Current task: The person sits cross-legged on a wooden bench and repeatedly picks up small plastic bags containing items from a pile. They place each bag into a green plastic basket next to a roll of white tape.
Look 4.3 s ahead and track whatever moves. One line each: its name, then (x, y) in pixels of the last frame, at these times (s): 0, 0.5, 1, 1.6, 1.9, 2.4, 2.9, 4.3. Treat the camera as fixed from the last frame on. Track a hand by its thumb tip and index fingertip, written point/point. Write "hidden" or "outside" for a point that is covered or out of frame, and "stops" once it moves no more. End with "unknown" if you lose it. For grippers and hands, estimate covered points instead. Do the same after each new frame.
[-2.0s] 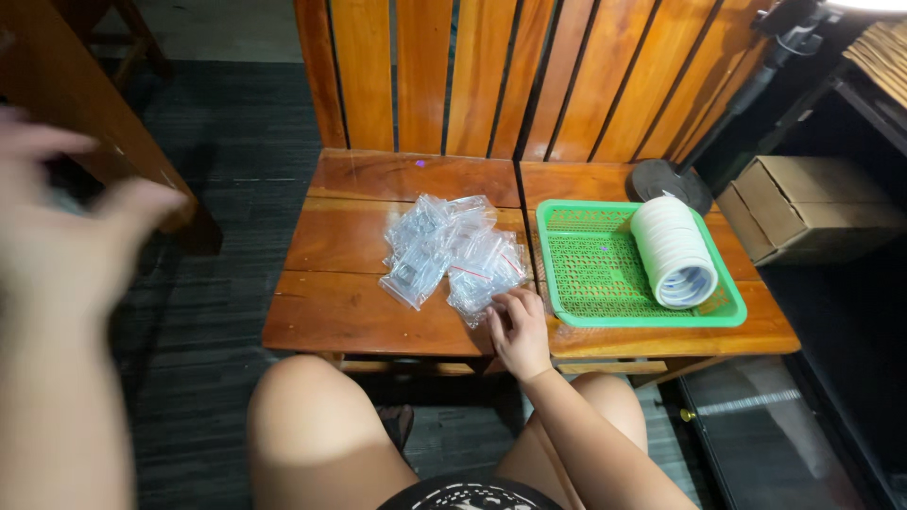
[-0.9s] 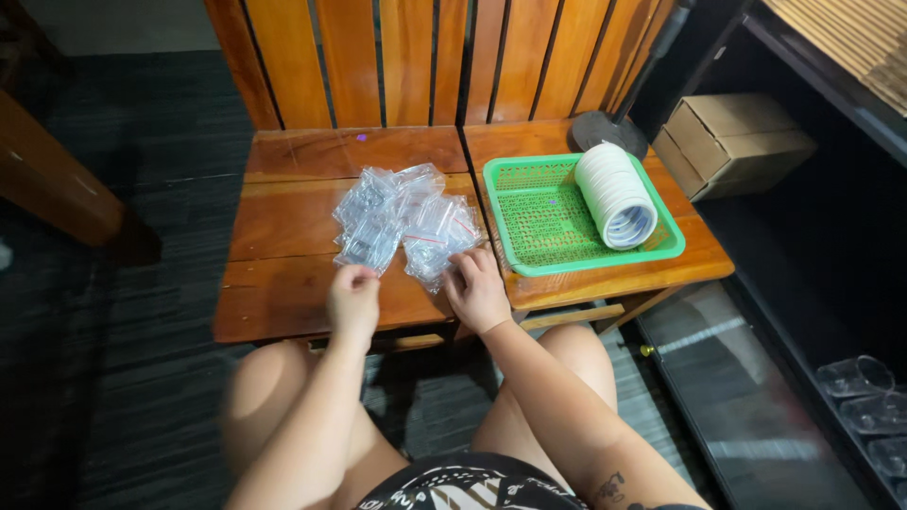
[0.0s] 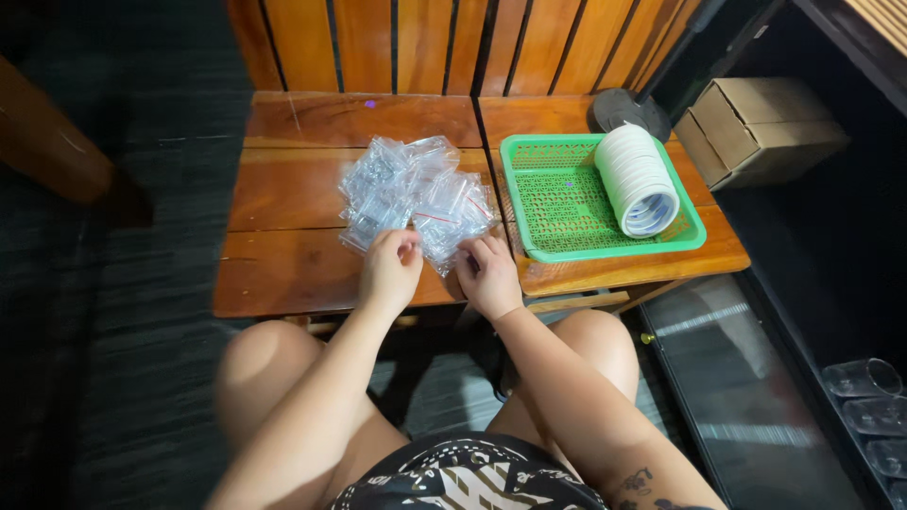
small clear zip bag with red seal: (438, 237) (443, 237) (446, 239) (455, 241) (493, 220) (547, 169) (548, 180) (533, 187)
left hand: (418, 252)/(416, 241) (425, 243)/(420, 228) (438, 251)/(436, 245) (448, 259)/(447, 248) (475, 252)/(473, 238) (528, 200)/(534, 189) (532, 203)/(536, 199) (509, 176)/(515, 167)
right hand: (463, 256)/(460, 247) (474, 250)/(475, 237) (469, 252)/(479, 237) (468, 260)/(484, 238) (501, 246)/(521, 219) (560, 188)/(570, 170) (559, 192)/(561, 175) (536, 188)/(538, 167)

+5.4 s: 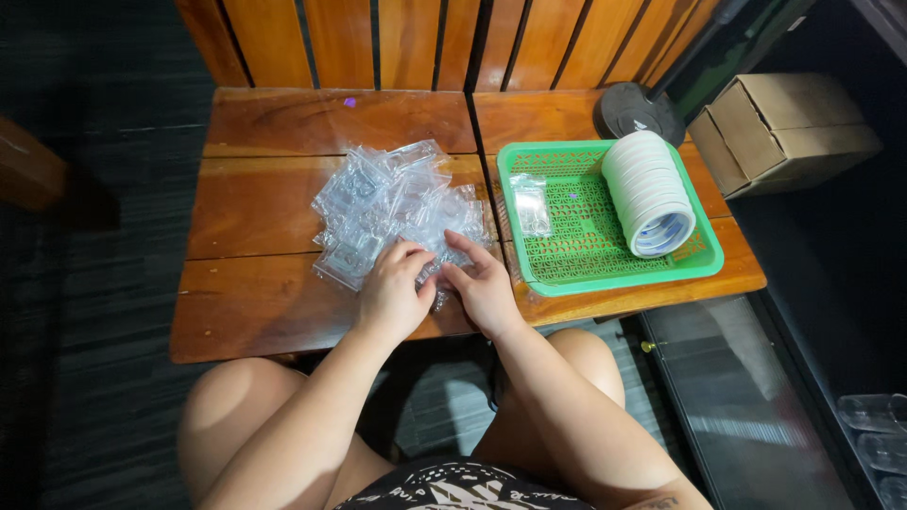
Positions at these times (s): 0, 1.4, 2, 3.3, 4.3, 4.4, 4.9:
small clear zip bag with red seal: (445, 244) (451, 247) (454, 238) (554, 178) (535, 200) stops
left hand: (433, 279)/(432, 259) (435, 280)/(433, 245) (434, 280)/(433, 244) (521, 235)/(533, 210) (544, 237)/(532, 238) stops
right hand: (447, 267)/(451, 236) (452, 256)/(468, 240) (444, 256)/(460, 240) (560, 208)/(578, 183) (549, 216)/(546, 194) stops

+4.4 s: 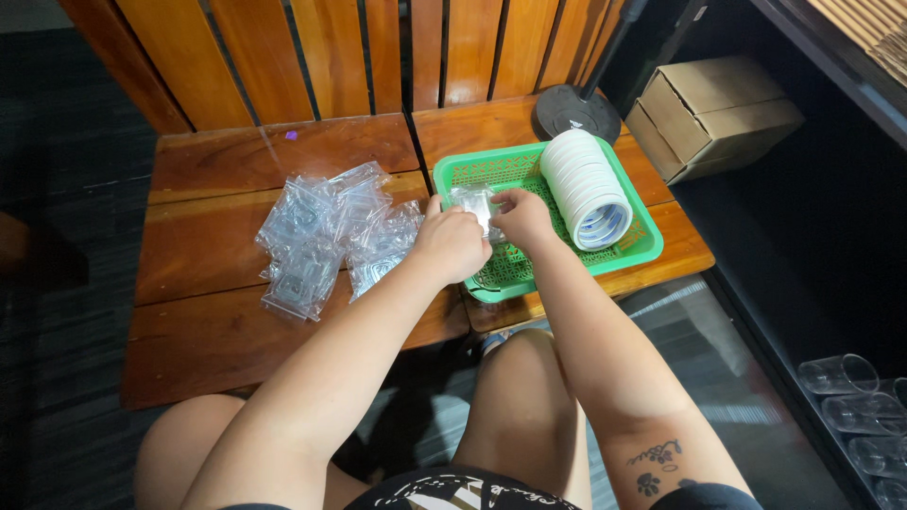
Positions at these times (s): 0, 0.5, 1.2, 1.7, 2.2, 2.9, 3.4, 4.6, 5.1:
small clear zip bag with clear item: hidden hidden hidden (385, 277) (385, 277) (385, 277) (385, 277) (386, 274) (430, 221)
left hand: (486, 243)/(476, 243) (487, 243)/(475, 239) (373, 276)/(370, 259) (378, 301)/(377, 279) (379, 298)/(379, 282) (378, 299)/(378, 279) (378, 296)/(379, 278) (370, 261)/(379, 253) (417, 221)/(395, 188)
right hand: (495, 222)/(491, 202) (489, 220)/(489, 201) (420, 242)/(422, 223) (406, 286)/(394, 261) (411, 287)/(398, 254) (408, 290)/(401, 260) (403, 292)/(399, 262) (405, 273)/(398, 259) (457, 236)/(465, 215)

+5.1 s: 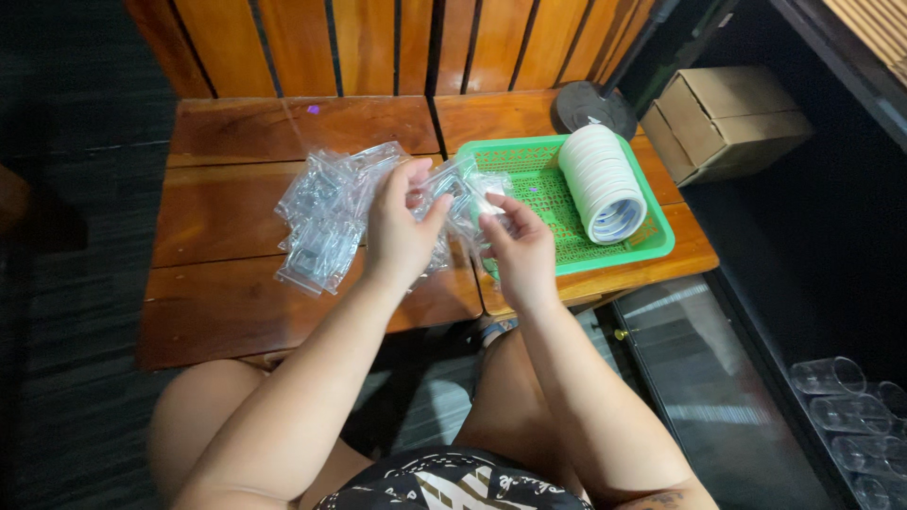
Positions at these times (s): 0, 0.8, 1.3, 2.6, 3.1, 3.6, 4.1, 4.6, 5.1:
small clear zip bag with clear item: (458, 201) (512, 173) (495, 193) (496, 203) stops
left hand: (447, 200)/(428, 166) (508, 199)/(496, 170) (496, 217)/(489, 209) (432, 216)/(427, 199) (396, 285)/(389, 262) (398, 285)/(386, 262) (401, 279)/(385, 257) (403, 278)/(386, 255) (407, 281)/(388, 249)
right hand: (481, 219)/(490, 199) (513, 200)/(528, 185) (505, 211)/(515, 196) (512, 188)/(519, 173) (418, 290)/(421, 287) (415, 286)/(416, 276) (417, 285)/(425, 264) stops

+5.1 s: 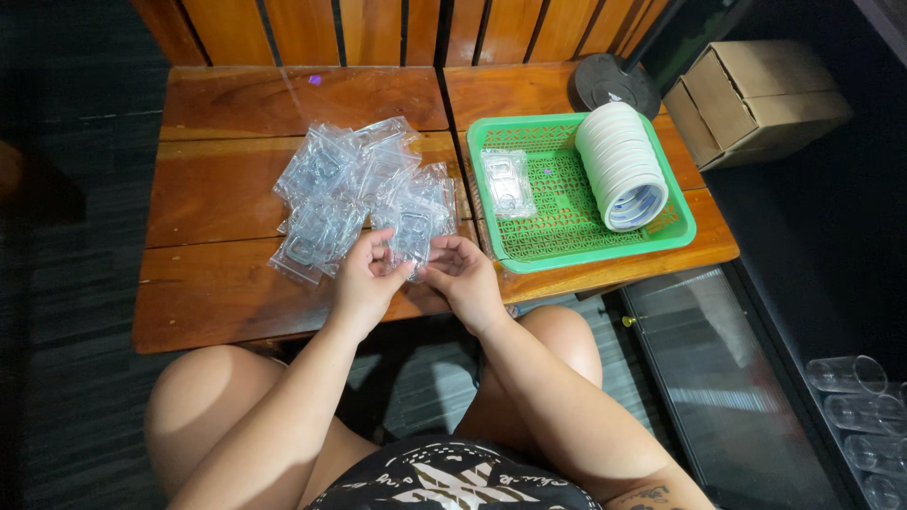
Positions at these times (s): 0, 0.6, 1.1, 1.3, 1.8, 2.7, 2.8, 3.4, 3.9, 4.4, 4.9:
small clear zip bag with clear item: (411, 239) (408, 257) (401, 264) (427, 242) (510, 189) (505, 174) stops
left hand: (412, 265)/(392, 231) (389, 260)/(390, 225) (378, 223)/(377, 212) (388, 212)/(391, 199) (502, 207)/(488, 167) (512, 205)/(506, 204) (511, 207)/(505, 208) (509, 199)/(510, 186) (391, 201)/(389, 194) (390, 260)/(380, 237) (390, 257)/(386, 240)
right hand: (416, 270)/(431, 242) (426, 262)/(437, 226) (414, 276)/(420, 251) (438, 256)/(450, 232) (524, 211)/(534, 200) (518, 189)/(530, 177) (518, 190)/(530, 176) (534, 167)/(549, 158) (481, 187)/(485, 181) (429, 260)/(435, 230) (443, 246)/(445, 219)

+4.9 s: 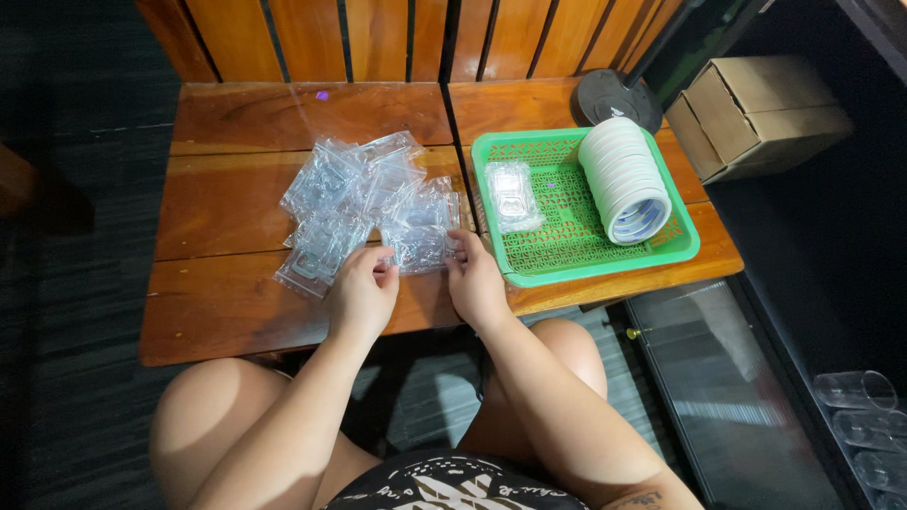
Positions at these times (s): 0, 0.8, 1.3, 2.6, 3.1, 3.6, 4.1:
small clear zip bag with clear item: (421, 248) (421, 246) (419, 244) (495, 215) (518, 192) stops
left hand: (395, 271)/(391, 254) (396, 270)/(395, 256) (397, 269)/(394, 256) (463, 184)/(465, 176) (500, 160)/(518, 151) (511, 151)/(522, 152) (521, 166)/(514, 176)
right hand: (448, 260)/(449, 233) (442, 257)/(458, 225) (441, 258)/(449, 237) (510, 239)/(518, 229) (532, 221)/(530, 204) (521, 216)/(519, 200) (522, 220)/(514, 204)

